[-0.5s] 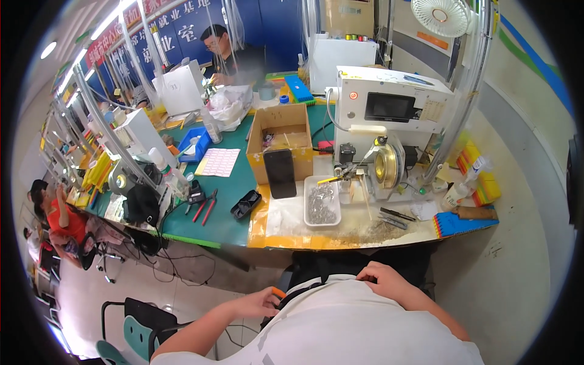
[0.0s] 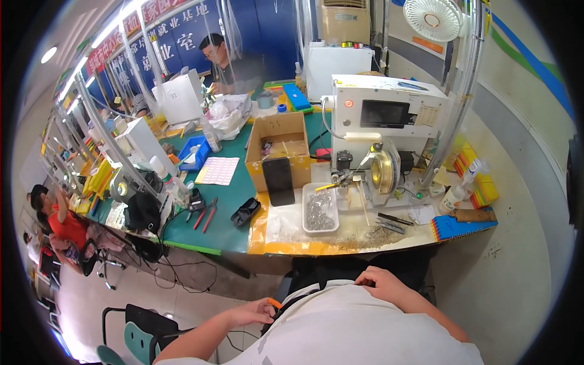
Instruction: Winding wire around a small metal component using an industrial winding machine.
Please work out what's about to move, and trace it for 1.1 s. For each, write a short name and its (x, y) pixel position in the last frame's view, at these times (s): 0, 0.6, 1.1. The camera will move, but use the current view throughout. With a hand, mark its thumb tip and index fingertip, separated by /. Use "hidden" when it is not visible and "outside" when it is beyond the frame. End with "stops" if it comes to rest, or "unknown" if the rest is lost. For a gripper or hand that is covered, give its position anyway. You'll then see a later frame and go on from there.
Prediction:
left hand: (273, 322)/(279, 309) (273, 319)/(275, 306) (263, 336)/(268, 327)
right hand: (360, 289)/(357, 285) (357, 289)/(354, 285) (375, 291)/(375, 283)

